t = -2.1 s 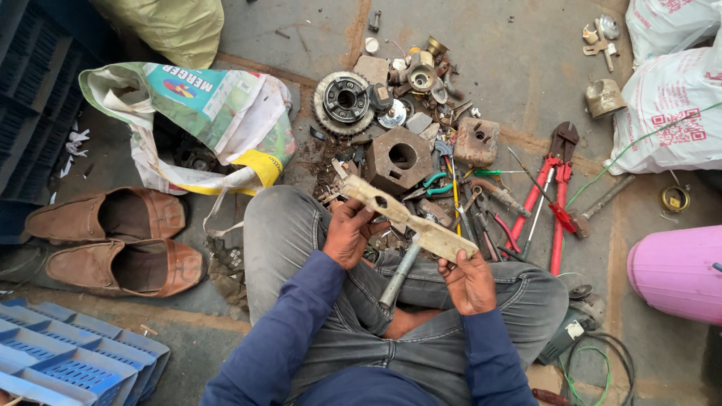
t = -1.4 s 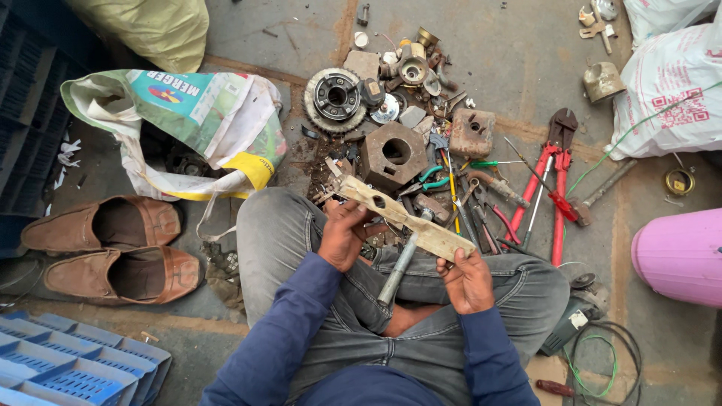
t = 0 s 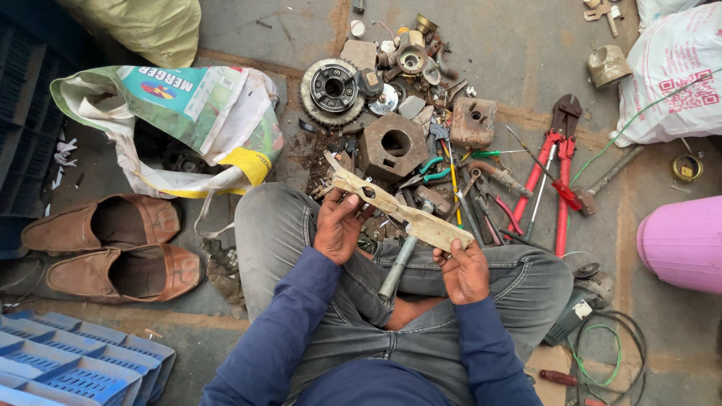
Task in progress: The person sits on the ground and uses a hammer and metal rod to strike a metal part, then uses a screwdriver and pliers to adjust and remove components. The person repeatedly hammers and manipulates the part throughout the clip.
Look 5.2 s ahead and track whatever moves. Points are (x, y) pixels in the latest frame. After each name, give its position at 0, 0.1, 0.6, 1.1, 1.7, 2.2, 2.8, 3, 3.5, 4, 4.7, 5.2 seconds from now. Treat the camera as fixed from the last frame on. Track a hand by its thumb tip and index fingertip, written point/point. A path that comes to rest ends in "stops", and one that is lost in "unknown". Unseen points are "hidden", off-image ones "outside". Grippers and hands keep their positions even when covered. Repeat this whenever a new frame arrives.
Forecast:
long beige metal bracket with a hole: (400, 211) (398, 211) (394, 211) (392, 212) (391, 210) (381, 210) (384, 213) (383, 213) (385, 214) (382, 194) (368, 168) (370, 170)
green-handled pliers: (424, 174) (424, 174) (424, 174) (424, 174) (424, 174) (424, 174) (424, 174) (424, 174) (424, 174) (424, 174) (429, 173) (412, 203)
left hand: (354, 197)/(356, 180) (352, 197)/(352, 180) (349, 195)/(351, 183) (348, 194)/(350, 181) (341, 197)/(347, 179) (363, 198)/(360, 185) (378, 208)/(372, 195) (379, 208)/(373, 193) (382, 209)/(375, 195) (373, 188)/(366, 168) (360, 140)/(362, 130) (376, 154)/(374, 141)
right hand: (457, 240)/(451, 233) (454, 241)/(448, 233) (450, 242)/(445, 234) (447, 241)/(442, 234) (446, 242)/(440, 233) (431, 238)/(441, 223) (392, 211)/(391, 200) (391, 211)/(391, 199) (393, 208)/(393, 201) (458, 188)/(460, 178) (437, 180)/(438, 170) (424, 214)/(406, 208)

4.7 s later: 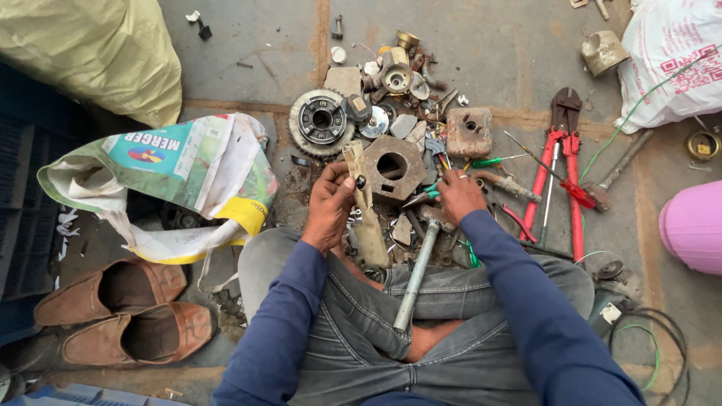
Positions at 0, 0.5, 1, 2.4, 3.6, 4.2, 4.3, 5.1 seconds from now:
long beige metal bracket with a hole: (364, 205) (367, 207) (372, 208) (390, 209) (371, 205) (344, 189) (345, 191) (361, 197)
green-handled pliers: (430, 193) (414, 235) (415, 230) (430, 266) (391, 295) (428, 185) (424, 200) (458, 216)
left hand: (352, 178)/(353, 166) (370, 190)/(367, 176) (379, 197)/(374, 181) (391, 211)/(391, 203) (366, 182)/(384, 196) (325, 156)/(347, 166) (324, 155)/(349, 164) (341, 164)/(355, 165)
right hand: (439, 198)/(439, 188) (427, 244)/(409, 238) (420, 238)/(411, 240) (432, 270)/(428, 281) (407, 286)/(387, 299) (426, 197)/(418, 190) (425, 211)/(418, 203) (385, 248)/(386, 228)

